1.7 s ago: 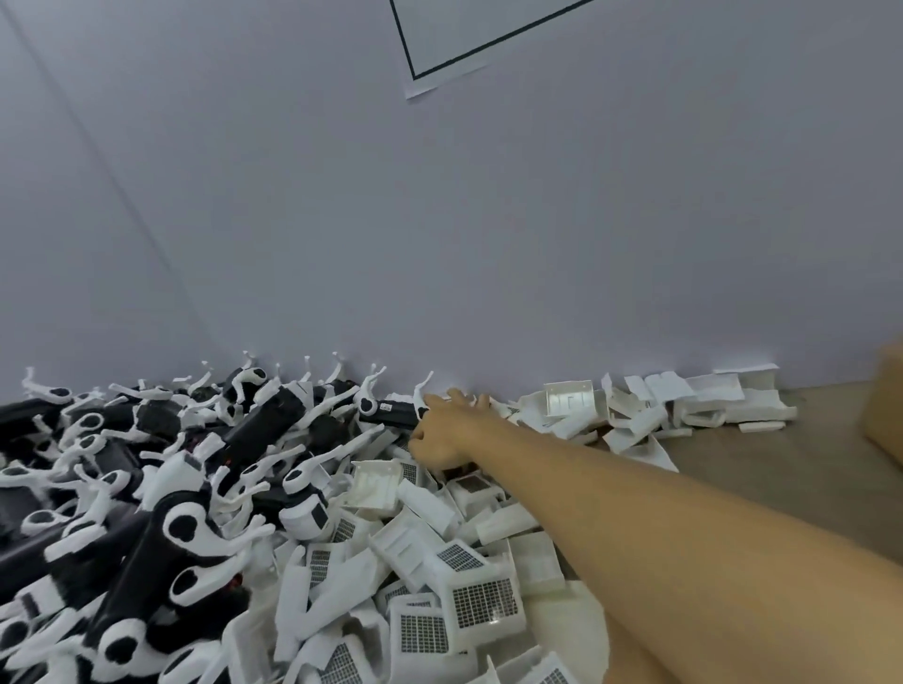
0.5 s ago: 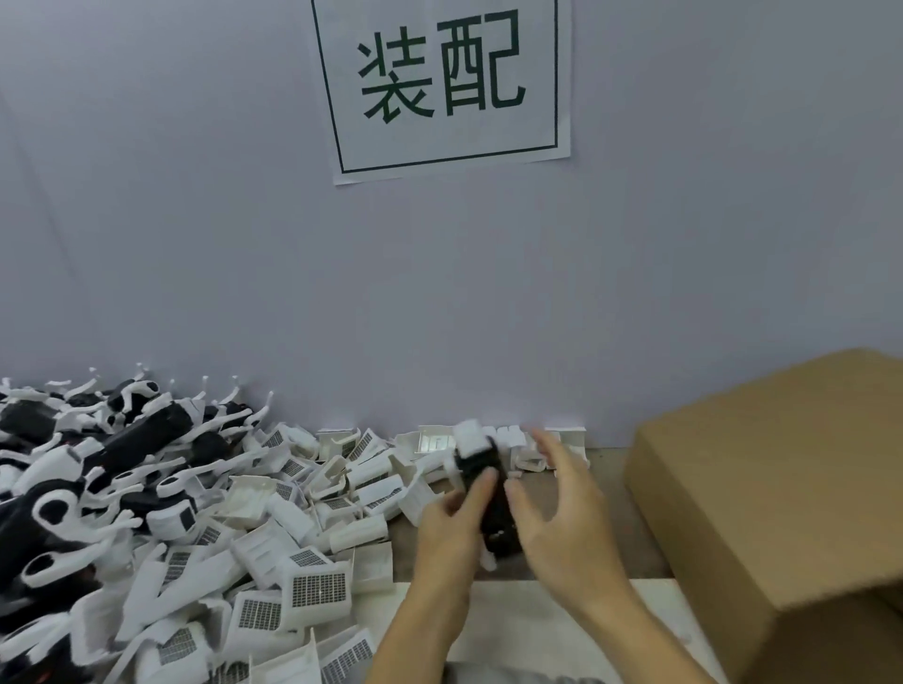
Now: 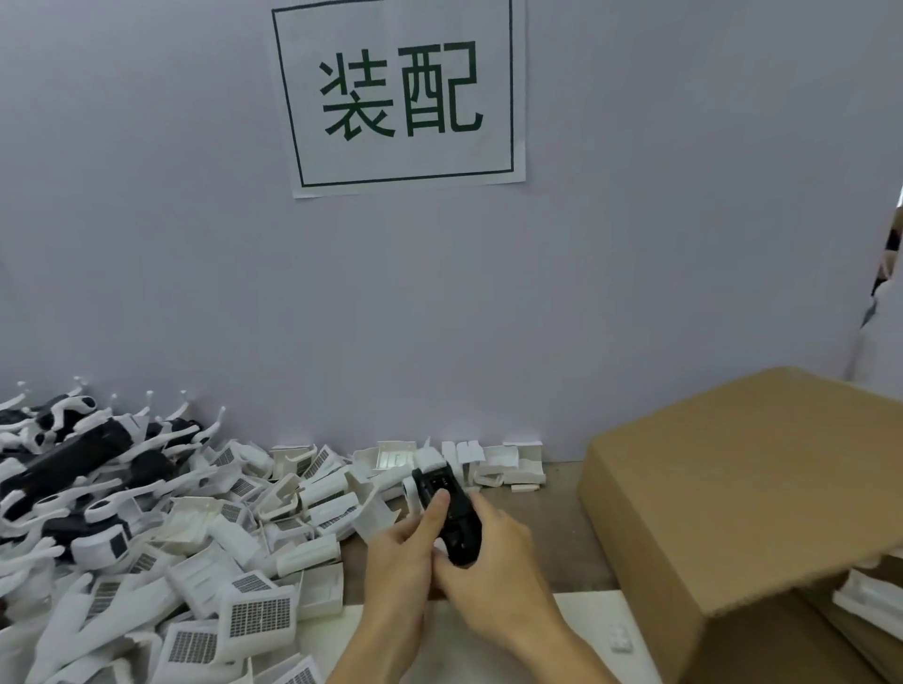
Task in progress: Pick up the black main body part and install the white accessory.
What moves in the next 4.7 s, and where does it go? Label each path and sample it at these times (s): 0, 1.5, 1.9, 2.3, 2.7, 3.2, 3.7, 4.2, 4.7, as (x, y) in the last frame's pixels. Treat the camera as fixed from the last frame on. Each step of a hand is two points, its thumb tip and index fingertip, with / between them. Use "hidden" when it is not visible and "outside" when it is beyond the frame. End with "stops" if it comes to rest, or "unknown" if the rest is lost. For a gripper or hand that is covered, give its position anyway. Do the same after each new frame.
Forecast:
black toy body with white legs: (450, 515) (453, 507) (377, 514) (423, 513) (415, 524) stops
left hand: (449, 491)/(467, 512) (448, 507)/(453, 493) (383, 468)/(407, 492) (405, 490)/(445, 494) (398, 497)/(447, 502) (400, 491)/(442, 515) stops
right hand: (427, 543)/(435, 512) (503, 476)/(491, 462) (458, 513)/(426, 558) (434, 528)/(429, 529) (423, 558)/(407, 541) (429, 569)/(407, 547) (428, 569)/(404, 543) (425, 561)/(409, 547) (431, 573)/(412, 554)

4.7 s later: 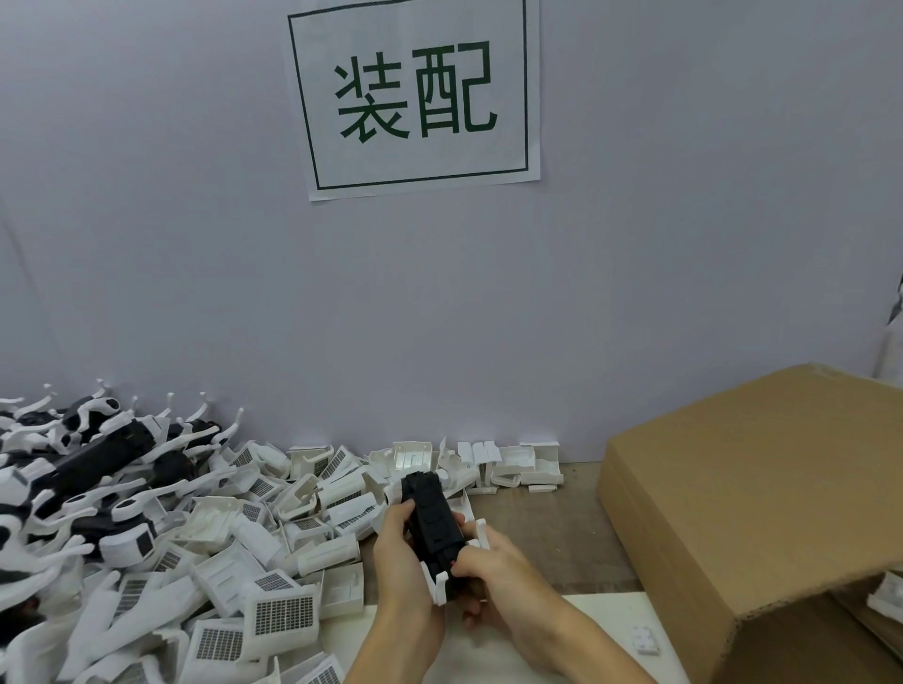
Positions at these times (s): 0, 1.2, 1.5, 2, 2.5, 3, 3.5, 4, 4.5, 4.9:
black toy body with white legs: (435, 525) (406, 529) (423, 526) (447, 526) (452, 525) (449, 512) (474, 504) (484, 524) (490, 522) (477, 518)
white cover with grid panel: hidden (459, 510) (505, 500) (496, 497) (475, 506) (497, 492) (486, 499) (483, 518) (490, 513) (476, 507)
left hand: (418, 496)/(462, 517) (415, 480)/(432, 511) (436, 499)/(432, 508) (477, 504)/(471, 522) (464, 510)/(466, 509) (435, 483)/(446, 488) (481, 485)/(474, 487) (475, 481)/(483, 500) (479, 496)/(492, 499) (468, 499)/(487, 503)
right hand: (451, 573)/(431, 554) (481, 543)/(462, 537) (500, 513)/(509, 501) (490, 493)/(515, 470) (469, 520)/(480, 486) (479, 490)/(492, 473) (462, 496)/(484, 491) (484, 483)/(461, 494) (489, 485)/(470, 495) (480, 500)/(463, 495)

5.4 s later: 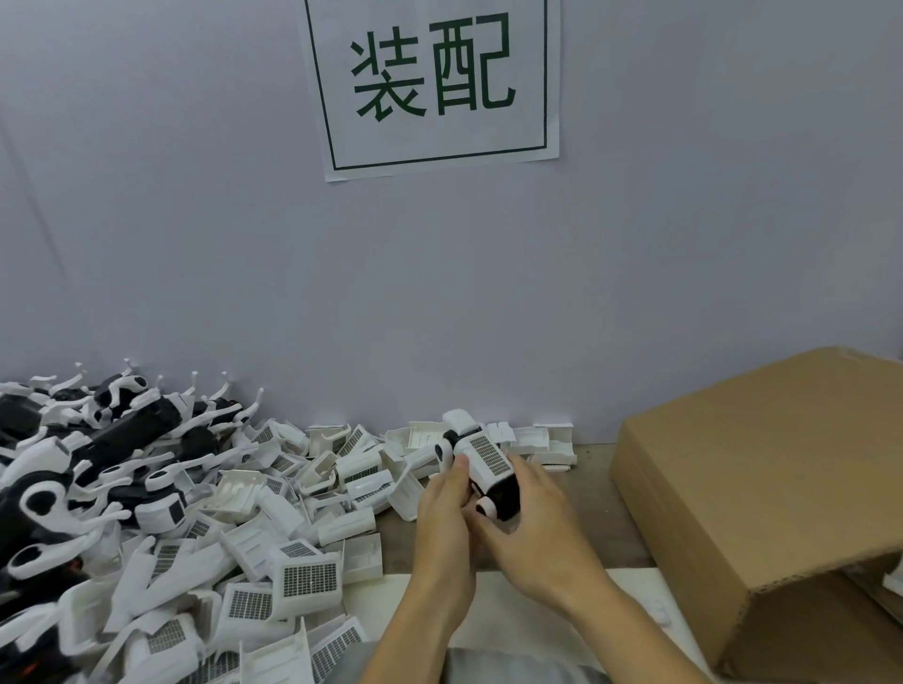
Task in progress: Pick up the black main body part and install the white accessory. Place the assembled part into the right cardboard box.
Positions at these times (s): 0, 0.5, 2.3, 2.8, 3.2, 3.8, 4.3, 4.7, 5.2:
black toy body with white legs: (483, 470) (508, 491) hidden hidden hidden hidden hidden hidden hidden
white cover with grid panel: (485, 458) (512, 473) hidden hidden hidden hidden hidden hidden hidden
black toy body with white legs: (198, 443) (198, 443) (198, 443) (198, 443) (198, 444) (384, 394) (433, 475) (466, 472) (501, 482)
left hand: (468, 457)/(488, 459) (456, 457)/(470, 446) (431, 492)/(444, 485) unknown
right hand: (467, 501)/(481, 453) (539, 469)/(516, 497) unknown

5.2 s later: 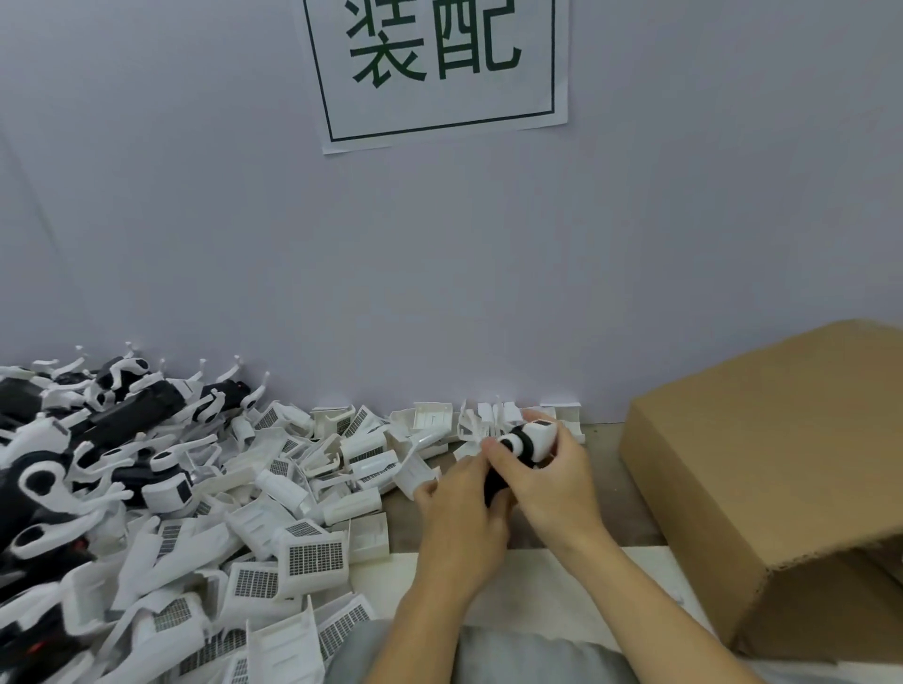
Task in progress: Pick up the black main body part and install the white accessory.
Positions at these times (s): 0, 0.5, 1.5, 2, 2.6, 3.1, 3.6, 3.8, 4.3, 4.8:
black toy body with white legs: (508, 461) (458, 455) (448, 473) (443, 478) (444, 477) (442, 476) (407, 472) (415, 483) (422, 475) (439, 479)
white cover with grid panel: (476, 452) (476, 452) (476, 452) (476, 452) (476, 452) (476, 452) (476, 452) (476, 452) (488, 443) (556, 482)
left hand: (502, 485)/(520, 469) (416, 447)/(450, 463) (443, 439)/(462, 451) (434, 444)/(450, 450) (440, 444)/(450, 443) (439, 444)/(450, 445) (399, 444)/(422, 451) (407, 443)/(432, 447) (414, 442)/(444, 447) (438, 432)/(455, 467)
right hand: (479, 446)/(513, 414) (497, 428)/(513, 405) (460, 488)/(448, 482) (462, 512)/(433, 485) (460, 502)/(439, 483) (463, 506)/(434, 481) (500, 491)/(483, 462) (511, 473)/(497, 449) (471, 443)/(471, 442) (561, 454)/(539, 459)

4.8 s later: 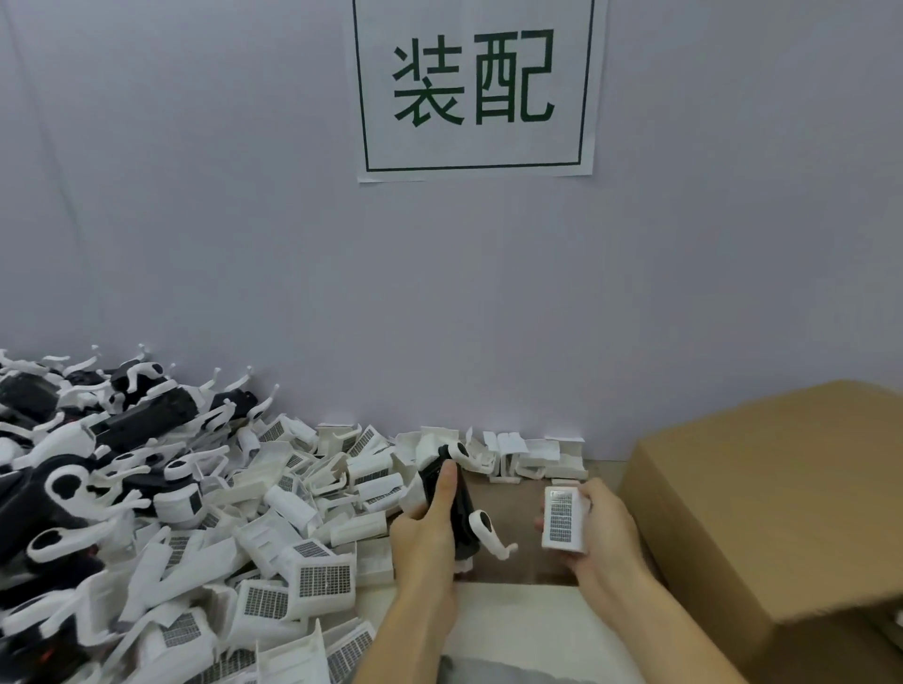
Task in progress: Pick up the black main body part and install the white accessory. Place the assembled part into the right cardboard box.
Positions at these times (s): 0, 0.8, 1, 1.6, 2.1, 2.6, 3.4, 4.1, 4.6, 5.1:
black toy body with white legs: (451, 508) (509, 499) (498, 503) (503, 504) (499, 504) (490, 500) (512, 491) (458, 499) (584, 410) hidden
white cover with grid panel: (563, 518) (510, 486) (500, 489) (505, 500) (500, 499) (493, 491) (518, 472) (462, 498) (608, 404) hidden
left hand: (453, 460)/(465, 496) (511, 478)/(514, 483) (512, 476)/(496, 476) (491, 481)/(499, 473) (487, 476)/(501, 480) (492, 479)/(503, 493) (457, 465)/(467, 491) (429, 458)/(428, 480) (410, 486)/(438, 486) (441, 501)/(458, 498)
right hand: (569, 490)/(547, 494) (526, 456)/(516, 451) (521, 460)/(517, 463) (511, 476)/(489, 465) (505, 474)/(489, 466) (499, 474)/(489, 466) (542, 480)/(516, 508) (488, 533)/(477, 454) (600, 423)/(573, 446) (902, 373)/(837, 369)

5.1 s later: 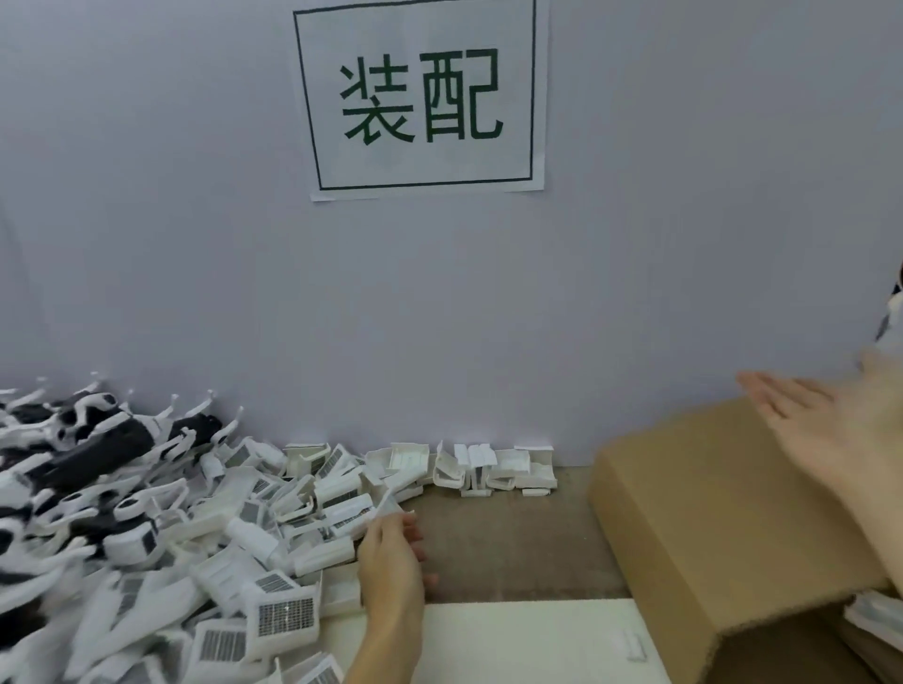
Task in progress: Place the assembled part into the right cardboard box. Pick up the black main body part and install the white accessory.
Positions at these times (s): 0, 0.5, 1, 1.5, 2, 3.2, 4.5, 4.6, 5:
black toy body with white legs: (89, 457) (89, 457) (109, 434) (159, 368) (449, 492) (424, 499) (395, 515) (400, 515) (413, 499)
left hand: (402, 523)/(420, 519) (419, 459)/(428, 453) (127, 449)/(130, 401) (179, 391)/(136, 379) (424, 468)/(428, 485) (435, 481)/(434, 471) (411, 471)/(419, 486) (395, 471)/(416, 476) (392, 491)/(416, 479)
right hand: (827, 377)/(773, 373) (427, 520)/(410, 521) (443, 524)/(422, 519) (442, 521)/(422, 514) (470, 471)/(430, 503) (426, 541)/(409, 502) (483, 494)/(471, 477) (474, 518)/(451, 502) (423, 521)/(415, 518)

